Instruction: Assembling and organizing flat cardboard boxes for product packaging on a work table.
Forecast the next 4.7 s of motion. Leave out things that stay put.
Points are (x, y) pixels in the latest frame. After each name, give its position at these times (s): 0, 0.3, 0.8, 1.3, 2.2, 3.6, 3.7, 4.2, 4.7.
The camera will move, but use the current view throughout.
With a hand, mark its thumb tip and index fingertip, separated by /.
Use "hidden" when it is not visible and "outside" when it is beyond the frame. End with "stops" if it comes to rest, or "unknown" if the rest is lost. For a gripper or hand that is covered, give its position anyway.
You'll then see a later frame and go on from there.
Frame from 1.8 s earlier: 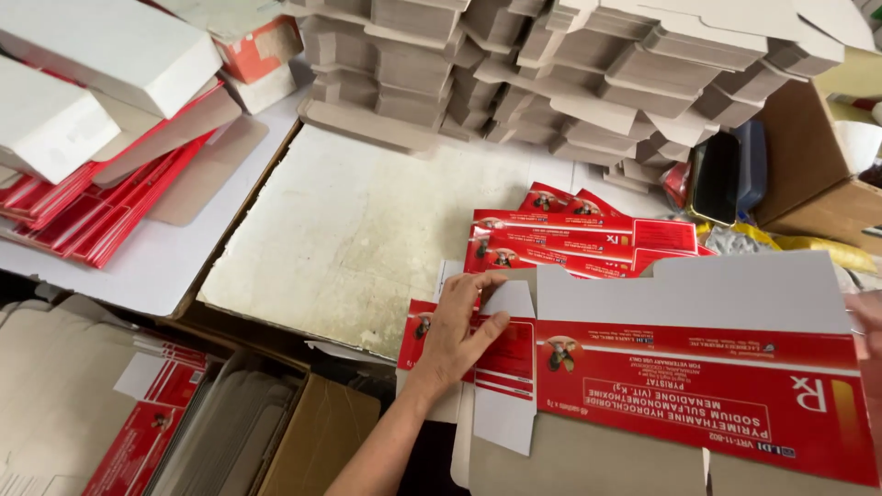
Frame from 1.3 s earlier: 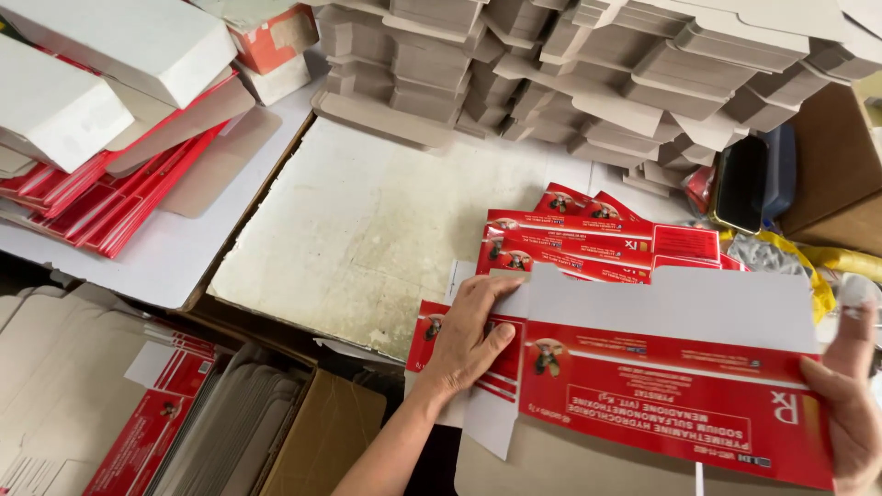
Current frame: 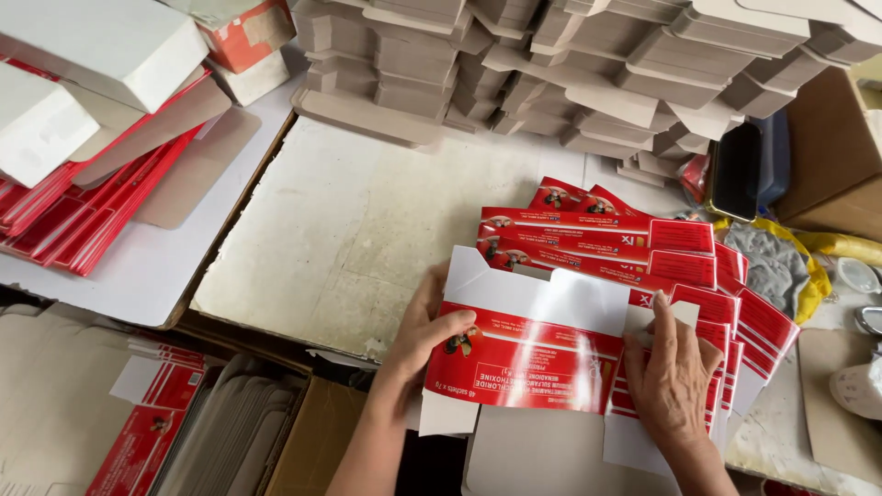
red printed flat carton: (565, 365) (557, 364) (547, 354) (538, 372) (539, 375) (544, 368) (550, 372) (553, 373) (555, 403)
left hand: (463, 319)/(465, 282) (461, 316)/(425, 251) (477, 319)/(461, 279) (575, 403)/(564, 327) (576, 404)/(580, 336) (486, 345)/(466, 291) (492, 353)/(471, 293) (496, 355)/(456, 319) (532, 353)/(584, 316)
right hand: (631, 340)/(665, 298) (633, 340)/(662, 295) (587, 364)/(643, 293) (613, 359)/(693, 304) (722, 356)/(705, 325) (577, 310)/(586, 267) (564, 315)/(559, 269) (540, 327)/(493, 300) (660, 371)/(763, 346)

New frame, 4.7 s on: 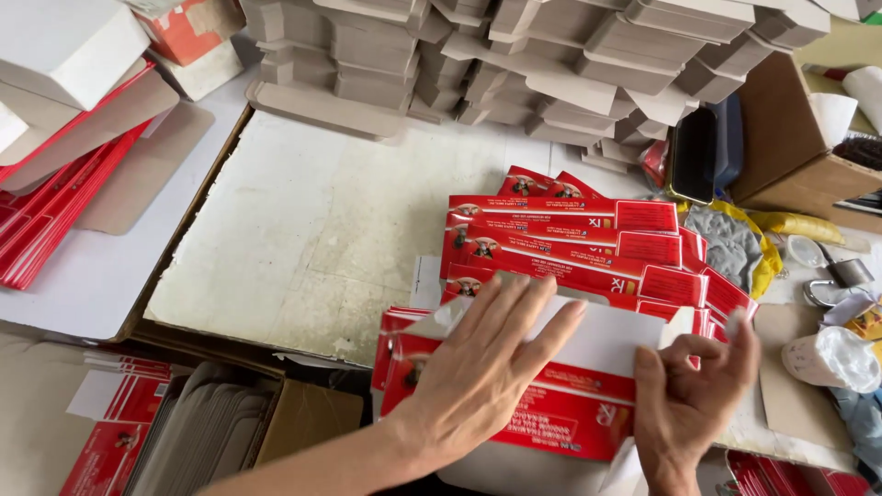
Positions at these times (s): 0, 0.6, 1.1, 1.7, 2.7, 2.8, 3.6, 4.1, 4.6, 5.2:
red printed flat carton: (544, 400) (553, 432) (593, 448) (601, 450) (522, 392) (524, 388) (517, 386) (518, 378) (519, 372) (516, 365)
stack of folded red cartons: (572, 255) (572, 255) (572, 255) (572, 255) (571, 285) (570, 281) (537, 307) (542, 307) (544, 301) (544, 297)
left hand: (519, 351)/(571, 311) (566, 379)/(549, 352) (583, 441)/(566, 420) (589, 417)/(559, 408) (505, 369)/(487, 271) (503, 371)/(490, 272) (524, 344)/(504, 282) (524, 335)/(507, 277) (524, 331)/(507, 273) (523, 323)/(506, 266)
right hand: (642, 358)/(737, 327) (612, 442)/(626, 336) (555, 361)/(537, 258) (688, 355)/(680, 273) (562, 243)/(595, 163) (562, 247)/(596, 169) (517, 259)/(536, 198) (519, 252)/(546, 189) (521, 246)/(546, 188) (521, 238)/(544, 183)

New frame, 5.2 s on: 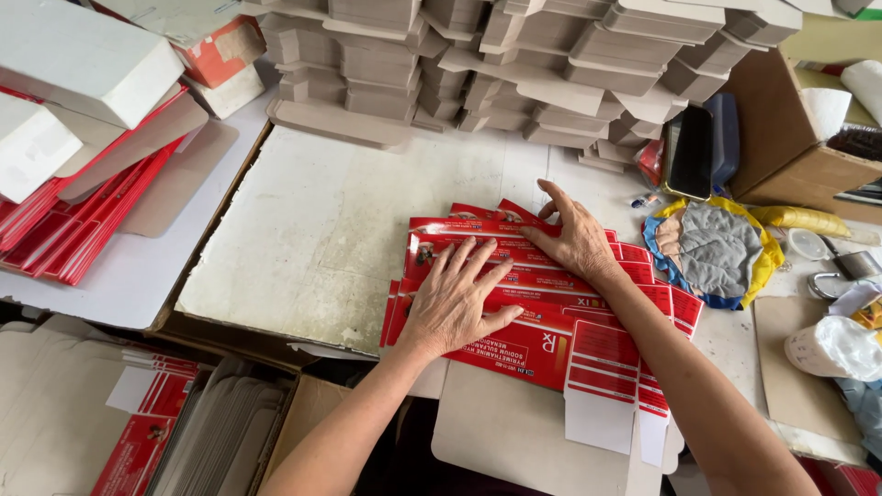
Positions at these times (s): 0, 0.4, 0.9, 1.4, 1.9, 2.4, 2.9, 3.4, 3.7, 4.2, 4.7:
red printed flat carton: (514, 354) (515, 356) (514, 355) (513, 352) (477, 313) (467, 283) (470, 270) (461, 277) (470, 260) (471, 250) (448, 255)
stack of folded red cartons: (540, 289) (541, 289) (541, 290) (543, 288) (516, 246) (491, 204) (474, 188) (478, 203) (486, 188) (475, 176) (455, 161)
left hand: (520, 314)/(505, 261) (519, 314)/(505, 262) (518, 313)/(504, 262) (518, 312)/(505, 260) (482, 271)/(474, 222) (471, 247)/(460, 203) (465, 231)/(459, 193) (446, 222)/(450, 181) (402, 232)/(359, 167) (404, 226)/(353, 178) (380, 237)/(376, 205)
right hand: (521, 235)/(543, 182) (526, 231)/(543, 184) (527, 230)/(541, 187) (528, 227)/(542, 183) (498, 193)/(508, 149) (486, 170)/(492, 127) (497, 198)/(505, 130) (498, 291)/(541, 201) (511, 281)/(582, 197) (522, 264)/(569, 164) (520, 279)/(523, 135)

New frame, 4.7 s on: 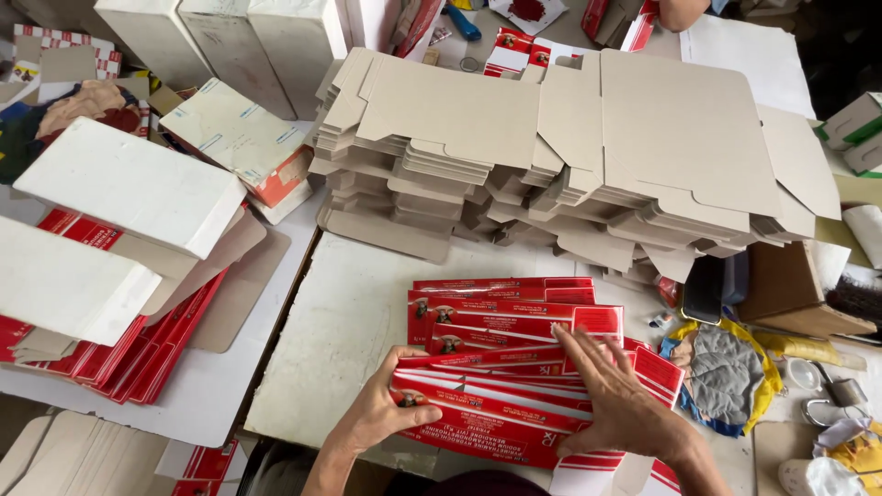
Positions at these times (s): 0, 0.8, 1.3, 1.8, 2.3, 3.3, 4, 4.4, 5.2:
stack of folded red cartons: (513, 375) (525, 352) (510, 354) (512, 347) (508, 366) (524, 430) (500, 382) (500, 362) (523, 334)
red printed flat carton: hidden (569, 312) (551, 302) (553, 297) (553, 309) (520, 322) (574, 291) stops
left hand: (437, 414)/(426, 360) (414, 395)/(395, 292) (345, 352)/(370, 334) (376, 329)/(386, 319) (462, 296)/(458, 257) (475, 321)/(469, 273) (470, 370)/(481, 331) (491, 401)/(468, 317) (489, 392)/(531, 300)
right hand: (559, 461)/(564, 321) (581, 399)/(587, 308) (555, 405)/(566, 313) (548, 393)/(570, 304) (556, 414)/(564, 323) (592, 465)/(599, 391) (557, 409)/(545, 357) (535, 385)/(535, 308) (637, 319)/(657, 260)

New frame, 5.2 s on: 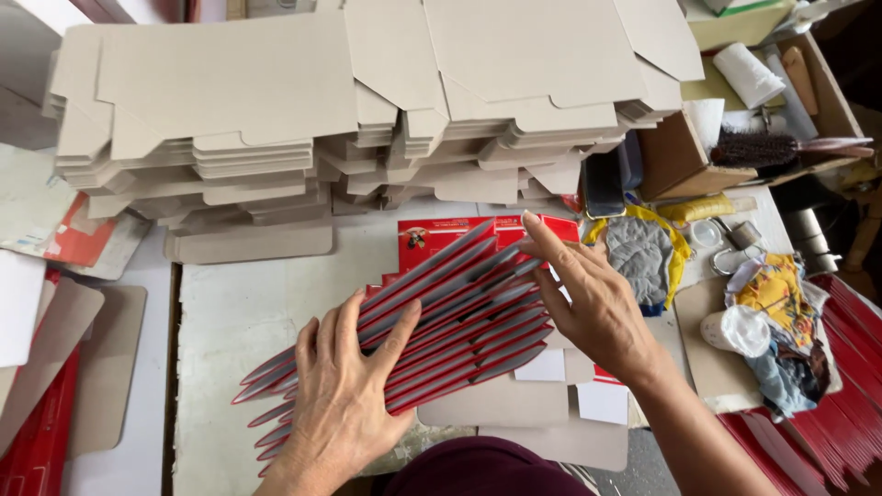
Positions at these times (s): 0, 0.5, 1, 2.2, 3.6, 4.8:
stack of folded red cartons: (420, 338) (413, 344) (409, 345) (241, 457) (199, 435) (208, 423)
left hand: (410, 401)/(418, 296) (412, 406)/(413, 297) (413, 410)/(412, 307) (285, 487)/(179, 405) outside/(67, 485) (203, 492)/(131, 486)
right hand: (537, 275)/(535, 211) (547, 293)/(488, 250) (533, 277)/(532, 233) (288, 477)/(164, 407) (306, 399)/(210, 318) (287, 427)/(164, 346)

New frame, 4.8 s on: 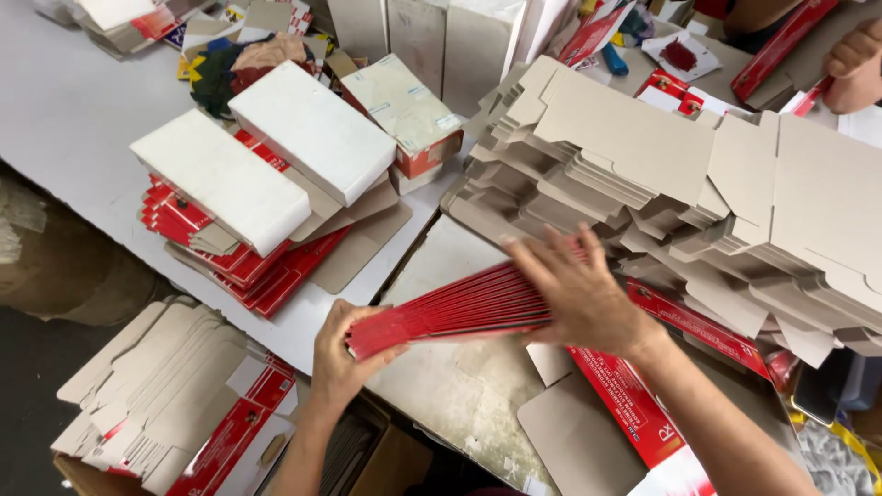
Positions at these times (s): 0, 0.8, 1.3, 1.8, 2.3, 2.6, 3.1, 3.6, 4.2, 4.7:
stack of folded red cartons: (462, 306) (394, 376) (398, 341) (372, 244) (246, 145) (163, 150) (221, 128) (235, 133) (271, 181) (242, 187)
white paper-wrapped block: (313, 132) (313, 132) (313, 132) (313, 132) (313, 132) (313, 132) (337, 169) (374, 118) (419, 76) (313, 141)
left hand: (407, 350)/(384, 309) (347, 429)/(328, 385) (345, 389)/(327, 355) (307, 385)/(219, 335) (223, 295)/(235, 265) (134, 283)/(163, 253) (151, 244)/(180, 216) (156, 245)/(171, 229) (188, 220)/(195, 209) (123, 196)/(153, 194)
right hand: (507, 346)/(500, 238) (457, 313)/(440, 268) (449, 372)/(398, 290) (431, 297)/(434, 196) (256, 193)/(333, 134) (306, 168)/(326, 90) (299, 208)/(304, 121) (392, 106)/(381, 104) (436, 62)/(431, 0) (311, 128)/(332, 92)

